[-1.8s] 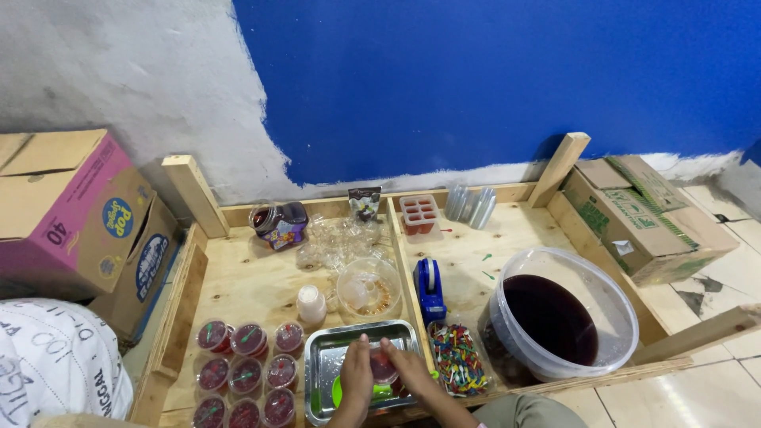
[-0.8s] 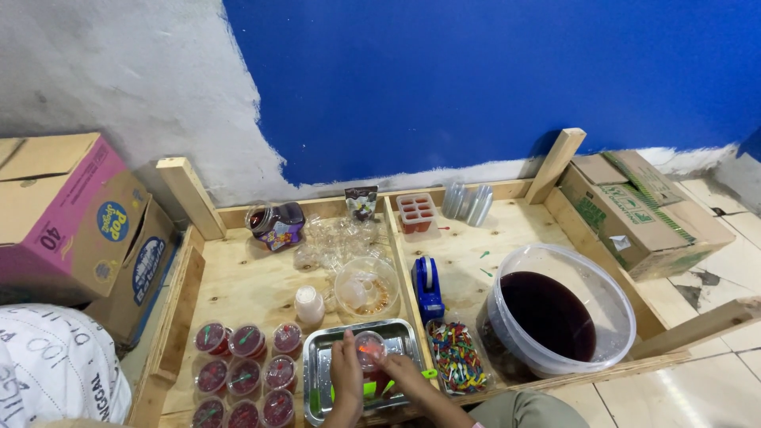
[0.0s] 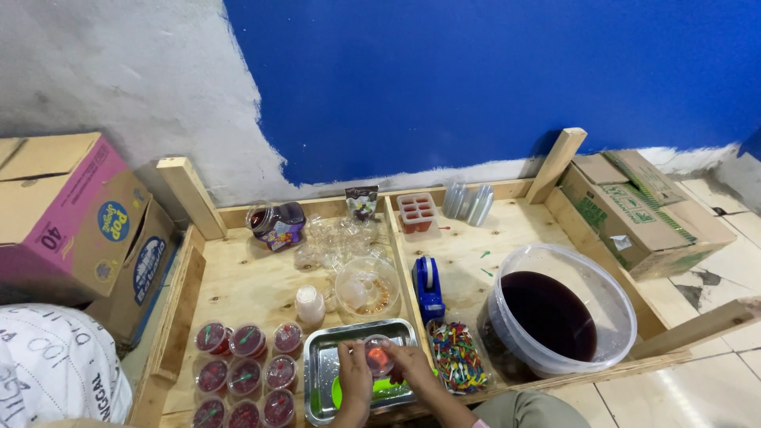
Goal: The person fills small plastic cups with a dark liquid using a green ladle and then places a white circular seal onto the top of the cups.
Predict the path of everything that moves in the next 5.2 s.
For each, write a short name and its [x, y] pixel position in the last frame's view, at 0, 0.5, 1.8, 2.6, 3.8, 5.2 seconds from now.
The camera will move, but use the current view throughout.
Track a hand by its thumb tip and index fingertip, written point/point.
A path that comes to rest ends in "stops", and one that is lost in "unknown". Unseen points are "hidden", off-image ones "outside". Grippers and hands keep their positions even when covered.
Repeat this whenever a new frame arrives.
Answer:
left hand: [357, 342]/[363, 350] [367, 343]/[369, 348] [358, 341]/[365, 345] [352, 335]/[357, 349] [364, 350]/[365, 342] [386, 354]/[386, 343]
right hand: [383, 342]/[385, 368] [390, 335]/[383, 359] [386, 339]/[377, 361] [367, 370]/[369, 369] [379, 354]/[382, 340] [441, 347]/[440, 339]

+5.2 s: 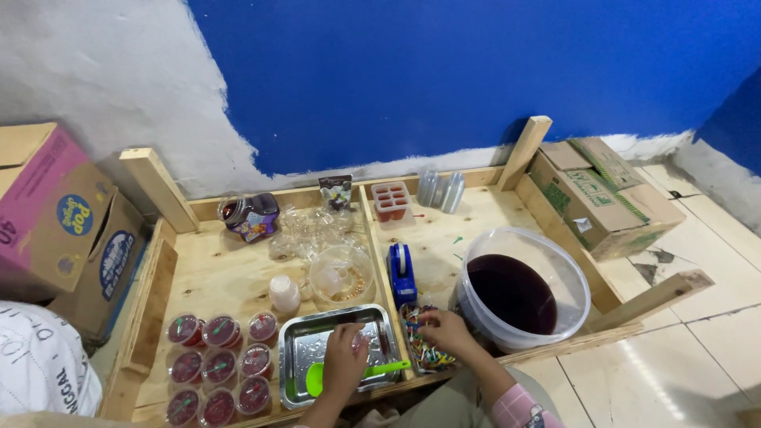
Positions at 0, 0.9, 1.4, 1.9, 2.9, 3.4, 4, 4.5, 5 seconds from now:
tiny plastic spoon: hidden hidden hidden [423, 324] [360, 340] [360, 342] [363, 342] hidden hidden
left hand: [366, 338]/[366, 327] [418, 343]/[418, 348] [418, 340]/[422, 342] [423, 343]/[418, 335] [358, 348]/[359, 342] [358, 352]/[358, 353] [361, 352]/[361, 353] [376, 330]/[380, 331] [419, 298]/[418, 293]
right hand: [419, 329]/[418, 322] [436, 343]/[434, 344] [440, 342]/[433, 341] [426, 326]/[433, 329] [363, 335]/[361, 330] [365, 338]/[359, 336] [371, 342]/[369, 342] [428, 296]/[425, 294] [417, 299]/[419, 297]

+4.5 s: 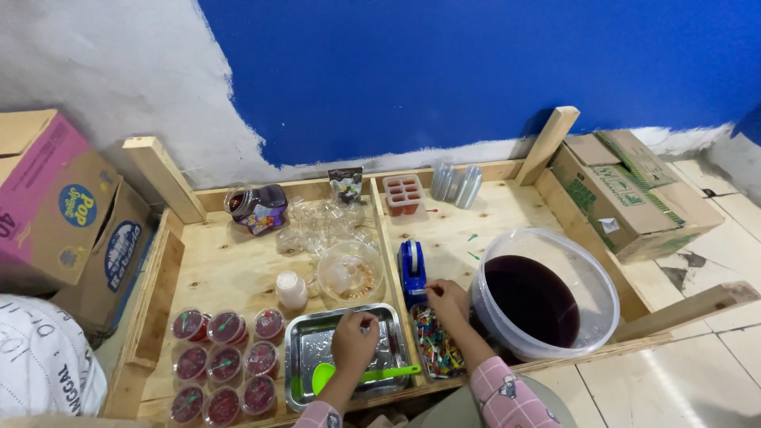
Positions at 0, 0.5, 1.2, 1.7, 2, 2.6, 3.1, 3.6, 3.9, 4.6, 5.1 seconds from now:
left hand: [373, 322]/[377, 323] [418, 291]/[417, 285] [419, 290]/[417, 285] [423, 303]/[425, 305] [423, 307]/[421, 305] [386, 326]/[381, 317] [358, 332]/[351, 318] [356, 331]/[350, 316] [356, 334]/[351, 318] [354, 333]/[352, 325] [353, 336]/[355, 326]
right hand: [428, 289]/[425, 287] [417, 291]/[419, 289] [415, 297]/[420, 303] [424, 306]/[420, 306] [426, 308]/[419, 307] [380, 315]/[383, 318] [357, 322]/[357, 321] [364, 321]/[363, 322] [363, 326]/[365, 327] [367, 333]/[367, 338] [369, 336]/[370, 340]

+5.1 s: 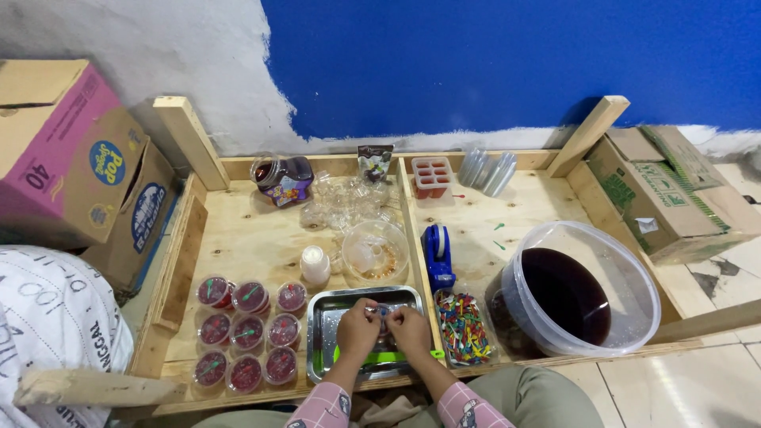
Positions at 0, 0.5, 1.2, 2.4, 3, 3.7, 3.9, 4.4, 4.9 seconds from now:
lidded plastic cup of dark red liquid: [383, 323] [383, 323] [373, 314] [298, 298] [290, 295] stops
empty clear plastic cup: hidden hidden hidden hidden hidden [315, 265] [317, 266] [367, 297] [372, 316]
tiny plastic spoon: [382, 314] [383, 314] [372, 308] [299, 294] [290, 291] [288, 295] stops
left hand: [376, 318]/[378, 308] [371, 317]/[374, 305] [370, 310]/[365, 305] [285, 306]/[294, 300] [293, 305]/[282, 288] [301, 258]/[293, 256] [298, 261]/[293, 255] [360, 294]/[347, 283] [386, 326]/[361, 304]
right hand: [391, 319]/[391, 323] [387, 319]/[392, 324] [382, 310]/[386, 306] [315, 291]/[311, 282] [313, 288]/[311, 286] [323, 260]/[332, 253] [332, 253]/[333, 250] [371, 285]/[379, 287] [392, 332]/[392, 325]

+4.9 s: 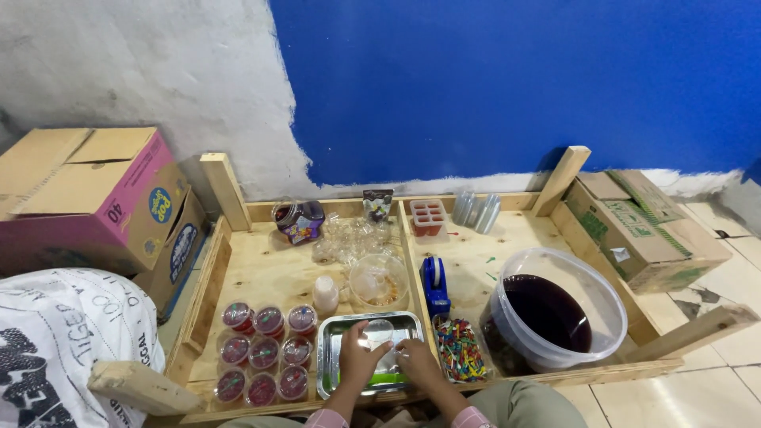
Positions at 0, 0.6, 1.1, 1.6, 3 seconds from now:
green ladle: [376, 378] [386, 371] [448, 297] [543, 281] hidden
empty clear plastic cup: [378, 334] [380, 332] [382, 328] [393, 332] [393, 336]
left hand: [392, 342]/[368, 323] [393, 344]/[371, 315] [396, 340]/[372, 310] [408, 345]/[384, 315] [406, 349]/[385, 317]
right hand: [398, 354]/[397, 349] [418, 375]/[397, 357] [510, 302]/[506, 297] [549, 295]/[549, 287] [535, 322]/[535, 309]

